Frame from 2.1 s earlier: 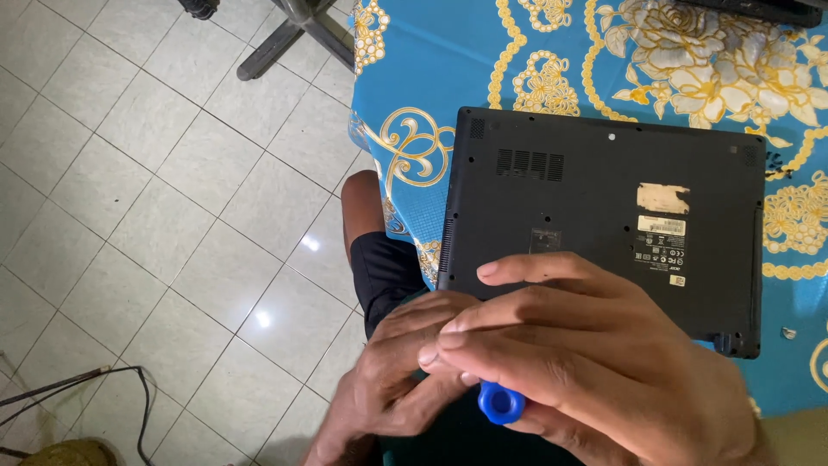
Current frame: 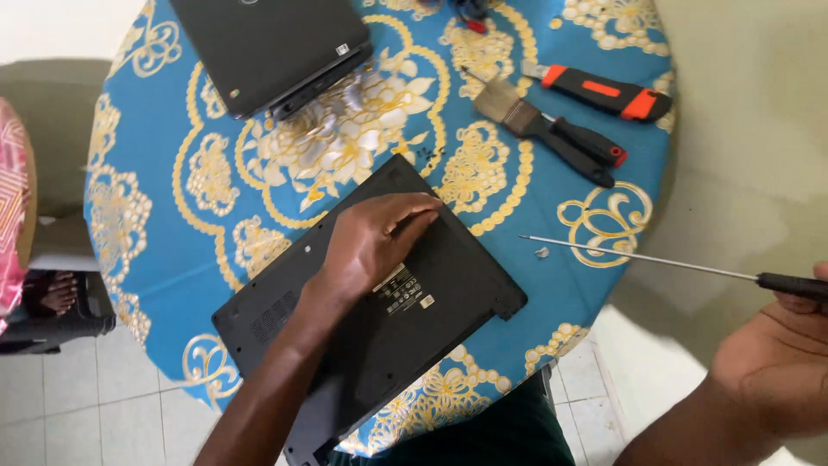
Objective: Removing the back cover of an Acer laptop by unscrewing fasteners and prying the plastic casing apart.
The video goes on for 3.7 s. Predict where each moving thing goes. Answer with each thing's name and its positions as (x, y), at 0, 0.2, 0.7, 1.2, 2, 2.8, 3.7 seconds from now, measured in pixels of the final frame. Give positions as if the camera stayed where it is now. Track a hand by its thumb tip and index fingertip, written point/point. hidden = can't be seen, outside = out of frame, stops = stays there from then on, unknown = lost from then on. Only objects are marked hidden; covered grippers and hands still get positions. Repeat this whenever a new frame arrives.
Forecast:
black Acer laptop with back cover: (369, 311) (369, 311) (369, 311) (369, 311) (376, 308) (382, 309) (388, 292)
long screwdriver with black and blue handle: (724, 273) (733, 275) (664, 233) (595, 197) (528, 195) stops
left hand: (430, 224)/(437, 204) (446, 184)/(450, 166) (443, 130)/(452, 121) (409, 165)/(414, 136) (271, 427)/(247, 396) (322, 441)/(250, 394) (305, 460)/(231, 420)
right hand: outside outside (801, 257)/(796, 246) (646, 232)/(670, 240) (522, 326)/(513, 259) (498, 313)/(509, 269) (494, 317)/(516, 258)

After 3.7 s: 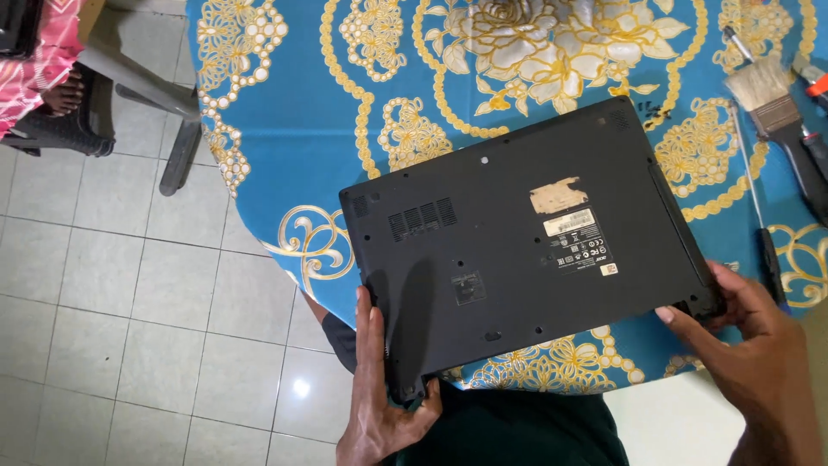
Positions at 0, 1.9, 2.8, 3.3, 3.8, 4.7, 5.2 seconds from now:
black Acer laptop with back cover: (520, 241) (496, 246) (515, 258) (527, 248) (522, 257) (511, 267) (491, 277)
right hand: (668, 312)/(713, 262) (619, 213)/(652, 217) (644, 202)/(671, 199) (653, 226)/(685, 198) (446, 383)/(399, 324) (438, 387)/(369, 366) (428, 395)/(357, 382)

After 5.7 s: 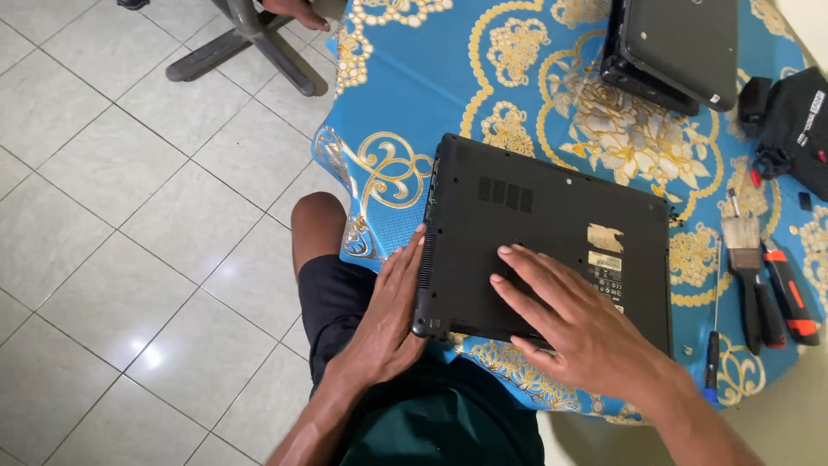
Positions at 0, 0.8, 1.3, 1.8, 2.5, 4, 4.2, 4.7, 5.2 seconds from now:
black Acer laptop with back cover: (550, 256) (558, 249) (560, 245) (558, 246) (585, 248) (620, 230) (620, 226) (620, 226) (624, 220)
left hand: (432, 315)/(424, 241) (447, 313)/(434, 239) (448, 312)/(442, 237) (449, 315)/(438, 236) (478, 283)/(451, 196) (615, 298)/(637, 291) (604, 305)/(633, 295) (609, 309)/(633, 298) (625, 278)/(652, 276)
right hand: (510, 341)/(489, 278) (590, 336)/(567, 287) (591, 334)/(570, 282) (606, 341)/(609, 287) (678, 328)/(653, 282) (702, 302)/(698, 280) (698, 307)/(688, 262) (709, 293)/(688, 242) (715, 281)/(689, 225)

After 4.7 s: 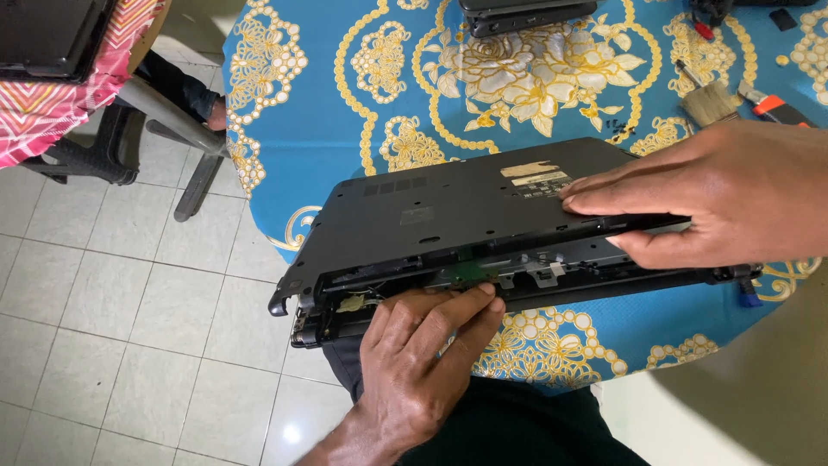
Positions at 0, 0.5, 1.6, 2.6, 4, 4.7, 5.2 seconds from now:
black Acer laptop with back cover: (481, 223) (482, 215) (498, 230) (502, 227) (481, 255) (476, 257) (464, 265)
left hand: (490, 321)/(502, 304) (478, 291)/(500, 280) (486, 326)/(494, 322) (488, 374)/(492, 357) (465, 347)/(454, 340) (475, 346)/(454, 302) (474, 349)/(475, 309)
right hand: (625, 235)/(569, 196) (632, 215)/(574, 172) (682, 249)/(625, 203) (687, 244)/(639, 205) (627, 335)/(589, 276) (554, 334)/(505, 284) (550, 351)/(472, 318)

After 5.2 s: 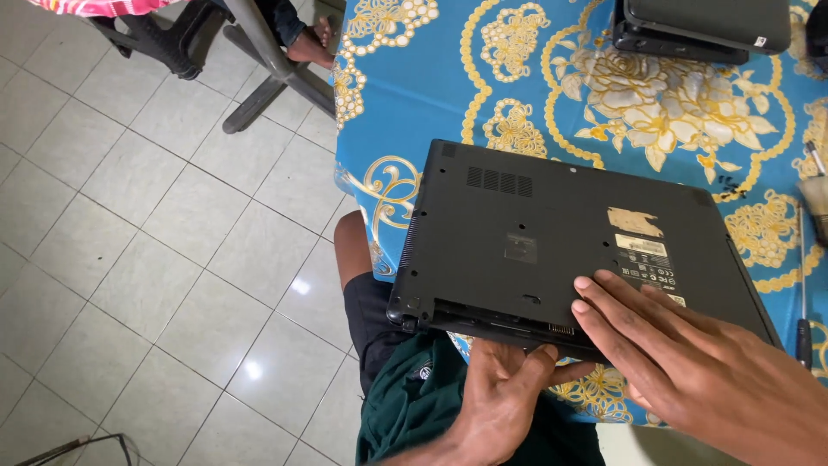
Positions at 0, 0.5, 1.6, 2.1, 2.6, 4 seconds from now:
black Acer laptop with back cover: (572, 259) (575, 256) (567, 258) (565, 257) (569, 261) (579, 227)
left hand: (555, 342)/(566, 305) (554, 342)/(573, 311) (541, 330)/(565, 313) (541, 326)/(570, 335) (545, 338)/(544, 358) (491, 291)/(405, 194)
right hand: (630, 370)/(579, 310) (628, 383)/(583, 318) (624, 355)/(584, 304) (602, 356)/(561, 309) (630, 349)/(574, 309) (671, 251)/(617, 225)

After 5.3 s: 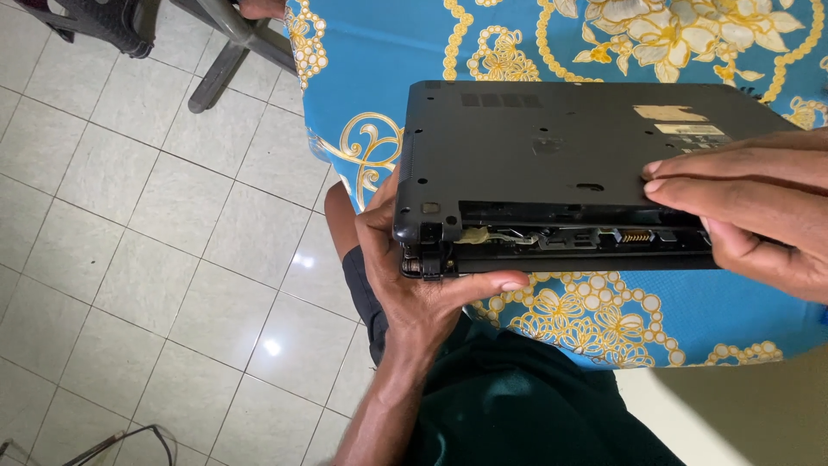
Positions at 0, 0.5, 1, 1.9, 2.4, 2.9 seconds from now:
black Acer laptop with back cover: (602, 175) (580, 187) (549, 193) (561, 199) (568, 198) (592, 194)
left hand: (518, 282)/(413, 206) (512, 295)/(413, 209) (512, 300)/(404, 218) (525, 317)/(418, 230) (529, 323)/(427, 241) (523, 305)/(430, 208)
right hand: (707, 200)/(646, 188) (546, 252)/(524, 177) (571, 239)/(530, 178) (612, 235)/(577, 183) (632, 226)/(604, 178) (618, 220)/(580, 186)

